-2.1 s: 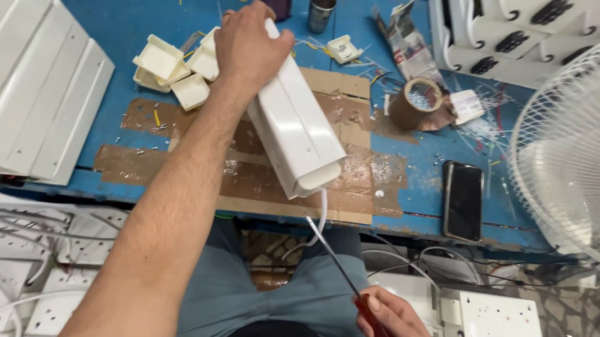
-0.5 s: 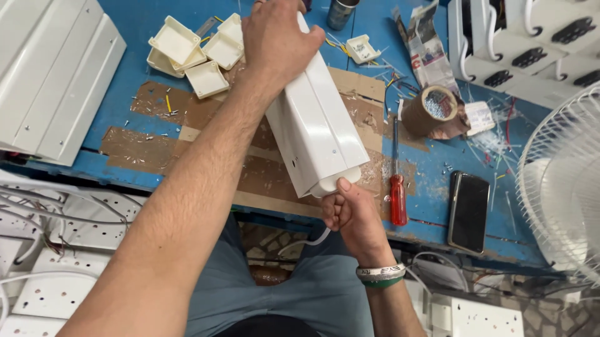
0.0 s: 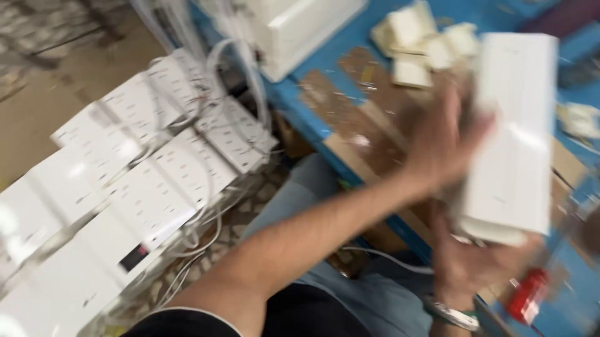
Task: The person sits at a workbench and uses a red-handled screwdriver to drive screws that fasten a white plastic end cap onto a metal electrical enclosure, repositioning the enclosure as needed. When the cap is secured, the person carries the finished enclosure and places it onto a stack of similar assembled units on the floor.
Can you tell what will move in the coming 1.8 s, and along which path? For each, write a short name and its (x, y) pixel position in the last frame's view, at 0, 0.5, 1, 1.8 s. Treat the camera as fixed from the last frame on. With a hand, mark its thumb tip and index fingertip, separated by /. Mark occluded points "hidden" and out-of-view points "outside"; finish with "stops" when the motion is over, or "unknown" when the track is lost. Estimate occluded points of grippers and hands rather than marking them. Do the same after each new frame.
white metal enclosure with cable: (508, 136) hidden hidden (106, 163)
left hand: (491, 123)/(466, 91) (329, 226)/(331, 215) (226, 240)/(263, 225) (120, 237)/(150, 206)

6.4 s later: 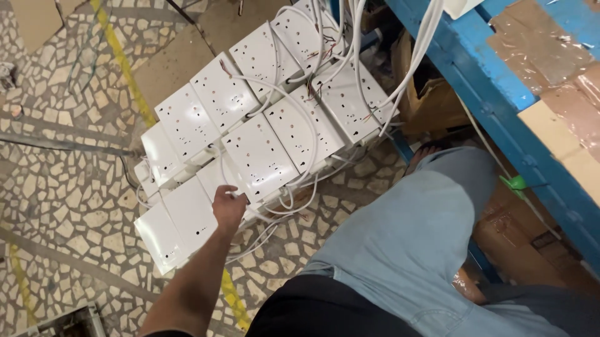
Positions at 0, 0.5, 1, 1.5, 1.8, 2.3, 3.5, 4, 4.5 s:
left hand: (246, 196)/(237, 189) (97, 10)/(112, 9) (505, 254)/(508, 240) (495, 294)/(490, 296) (490, 294)/(484, 294) (492, 296)/(482, 289) outside outside outside

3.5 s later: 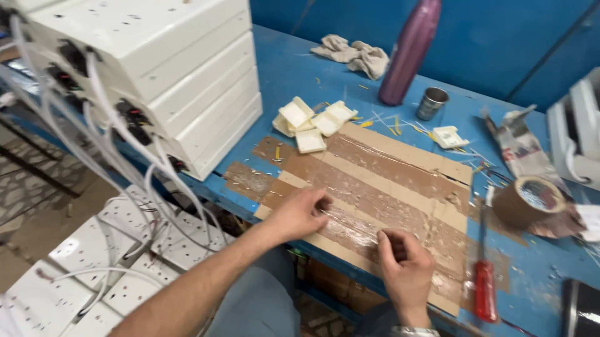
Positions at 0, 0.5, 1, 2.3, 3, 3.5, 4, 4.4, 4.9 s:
white metal enclosure with cable: (155, 33) (155, 33) (162, 44) (382, 202) (398, 190) (373, 185) (404, 181) stops
left hand: (326, 216)/(327, 203) (305, 204)/(308, 186) (133, 111)/(126, 102) (321, 244)/(338, 255) (346, 283)/(359, 299) (375, 250)/(332, 191) (399, 246)/(393, 202) (408, 241)/(398, 201) (351, 188)/(344, 174)
right hand: (381, 236)/(383, 233) (408, 240)/(408, 236) (366, 216)/(366, 209) (413, 245)/(407, 232) (423, 213)/(455, 193) (432, 249)/(404, 225) (413, 264)/(400, 260) (437, 249)/(421, 228) (447, 265)/(434, 250)

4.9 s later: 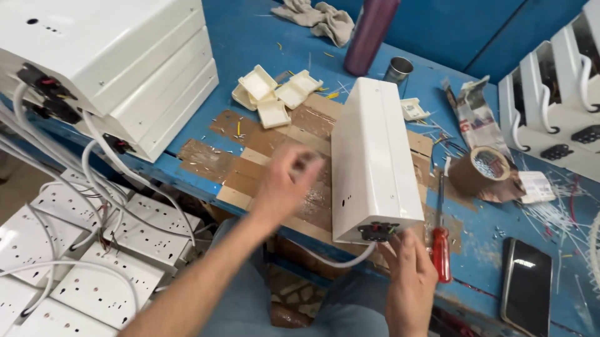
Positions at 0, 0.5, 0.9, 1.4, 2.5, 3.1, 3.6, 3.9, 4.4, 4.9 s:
red-handled screwdriver: (441, 229) (441, 229) (439, 229) (459, 264) (316, 293) (317, 290) (308, 310) (329, 322) stops
white plastic end cap: (274, 113) (278, 154) (286, 230) (309, 194) (309, 194) (309, 194) (309, 194) (309, 194) (309, 194) (301, 195)
small metal screw: hidden hidden hidden hidden (264, 200) (270, 205) (283, 219) (312, 227) (307, 225) (313, 222)
left hand: (317, 165)/(310, 149) (285, 163)/(277, 151) (295, 239)/(283, 207) (280, 188)/(280, 171) (256, 194)/(264, 200) (264, 196)/(270, 204) (280, 211)/(288, 220) (305, 222)/(318, 226) (313, 236)/(328, 239) (311, 211)/(297, 182)
right hand: (411, 239)/(398, 224) (409, 276)/(413, 266) (425, 245)/(448, 232) (459, 288)/(457, 266) (318, 320)/(328, 291) (320, 315)/(328, 286) (320, 333)/(320, 309) outside/(333, 319) outside/(331, 326) outside/(334, 324)

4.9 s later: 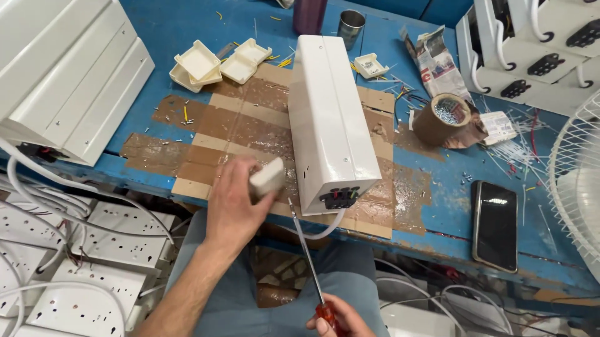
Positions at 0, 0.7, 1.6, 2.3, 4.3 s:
red-handled screwdriver: (320, 296) (318, 298) (389, 335) (395, 320) (414, 326)
white plastic end cap: (267, 177) (255, 197) (341, 222) (348, 209) (350, 197)
left hand: (276, 193)/(255, 165) (254, 212)/(250, 191) (330, 235)/(332, 215) (331, 209)/(337, 205) (382, 256)/(399, 262)
right hand: (319, 322)/(325, 297) (319, 332)/(326, 296) outside outside/(399, 321) outside

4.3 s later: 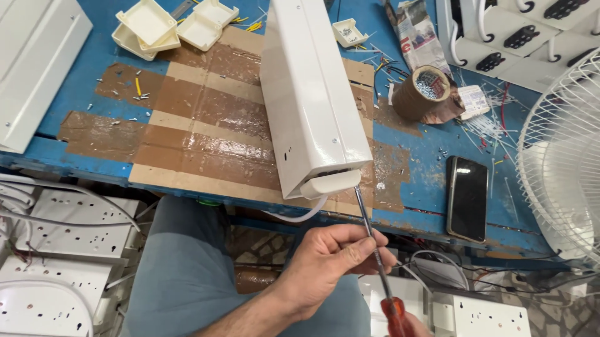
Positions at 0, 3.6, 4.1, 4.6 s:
red-handled screwdriver: (386, 290) hidden hidden (419, 283)
left hand: (368, 243)/(383, 247) (378, 241)/(386, 244) (376, 236)/(384, 234) (368, 215)/(380, 199)

